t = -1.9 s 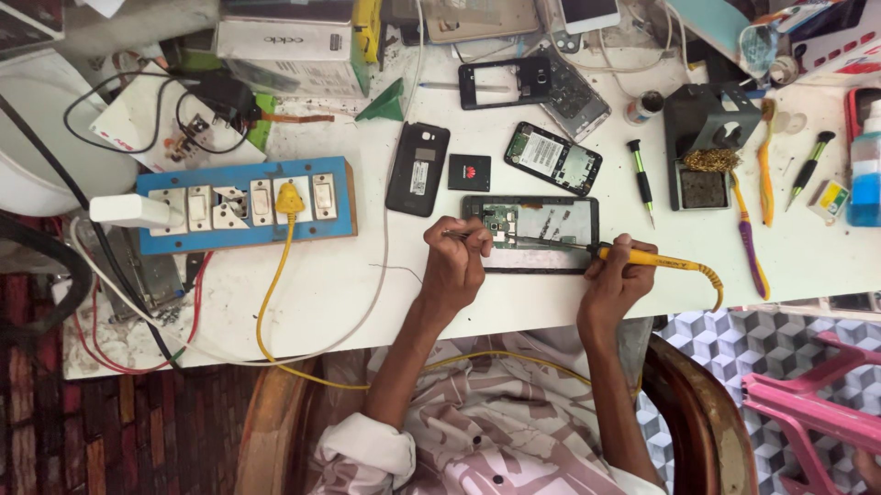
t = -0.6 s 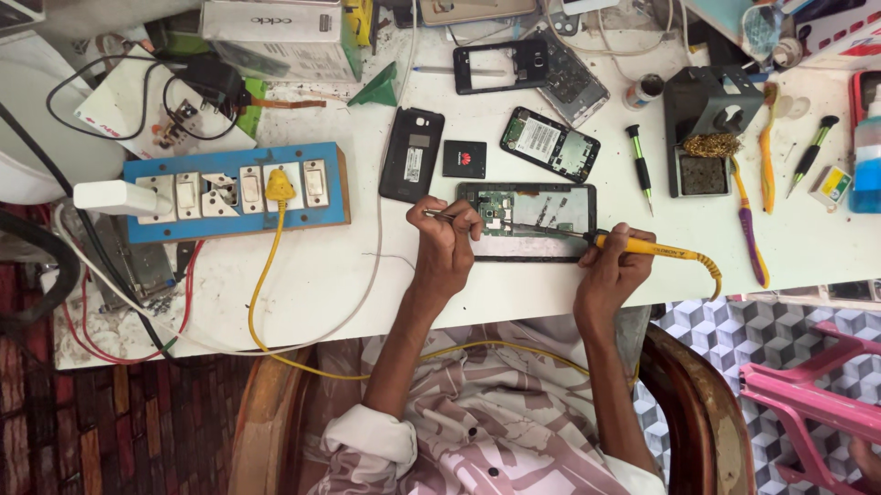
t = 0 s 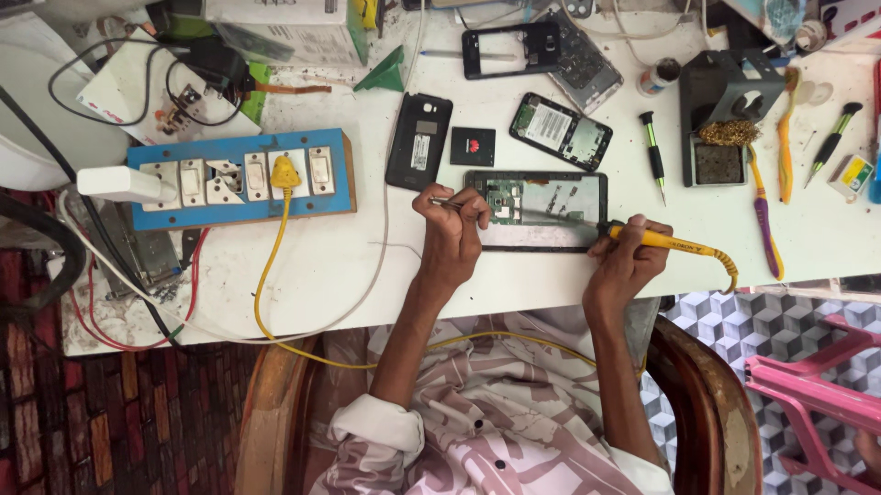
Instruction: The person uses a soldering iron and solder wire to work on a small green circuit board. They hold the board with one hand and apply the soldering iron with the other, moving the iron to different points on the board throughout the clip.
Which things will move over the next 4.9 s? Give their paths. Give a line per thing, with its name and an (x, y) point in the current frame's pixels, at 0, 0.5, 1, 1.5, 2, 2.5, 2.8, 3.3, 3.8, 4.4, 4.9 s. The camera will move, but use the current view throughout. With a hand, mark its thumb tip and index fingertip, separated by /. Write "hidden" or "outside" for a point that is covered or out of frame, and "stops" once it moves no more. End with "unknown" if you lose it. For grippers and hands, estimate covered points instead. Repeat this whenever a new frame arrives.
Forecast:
left hand: (474, 199)/(456, 198) (473, 199)/(457, 196) (476, 201)/(460, 198) (478, 197)/(459, 197) (480, 194)/(459, 194) (479, 196)/(459, 196) (473, 199)/(457, 196) (478, 200)/(458, 201) (477, 200)/(459, 202) (479, 209)/(465, 198) (478, 203)/(452, 176)

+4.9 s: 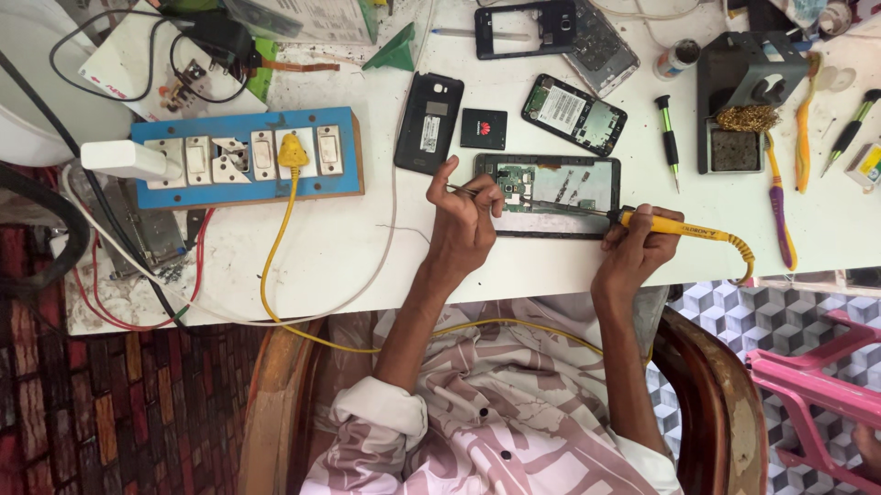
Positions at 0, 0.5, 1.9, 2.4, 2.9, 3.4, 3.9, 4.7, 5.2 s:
thin metal tweezers: (467, 191) (473, 197) (481, 204) (475, 201) (465, 195) stops
left hand: (487, 188)/(462, 159) (494, 193)/(479, 177) (491, 195)/(495, 194) (485, 193)/(477, 189) (476, 186)/(467, 188) (486, 189)/(474, 176) (483, 187)/(471, 169) (485, 189)/(474, 187) (478, 185)/(468, 186)

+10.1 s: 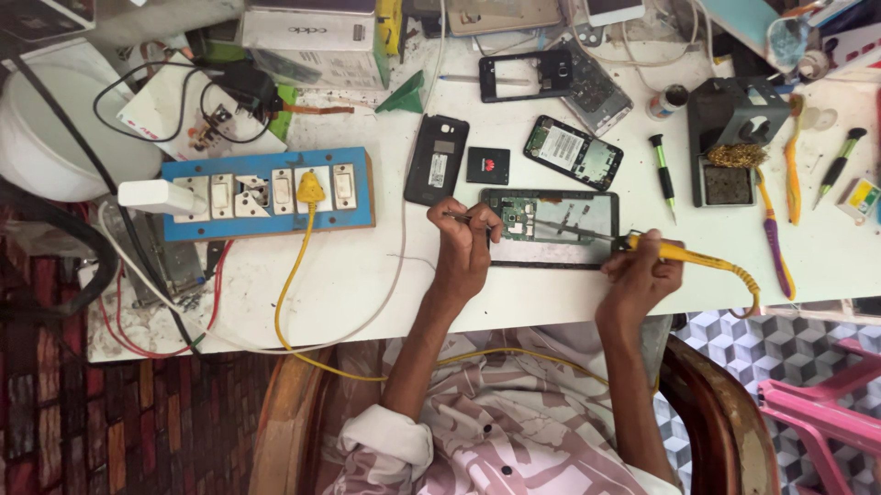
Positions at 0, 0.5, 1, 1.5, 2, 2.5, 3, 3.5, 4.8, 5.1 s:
yellow soldering iron: (661, 249) (657, 245) (651, 248) (652, 265) (657, 247) (653, 245) stops
thin metal tweezers: (464, 217) (464, 216) (464, 219) (463, 216) (470, 222) (479, 229) (472, 227) (484, 232) (463, 223) (462, 224)
left hand: (479, 210)/(468, 213) (480, 209)/(468, 210) (478, 211)/(467, 215) (479, 210)/(468, 210) (483, 217)/(475, 196) (483, 227)/(483, 203) (478, 219)/(471, 217) (487, 227)/(480, 225) (470, 214)/(465, 215) (472, 219)/(464, 217)
right hand: (656, 226)/(644, 245) (655, 221)/(641, 235) (645, 228)/(637, 241) (647, 243)/(640, 251) (651, 226)/(643, 237) (647, 225)/(637, 237) (645, 230)/(638, 240) (641, 234)/(634, 243) stops

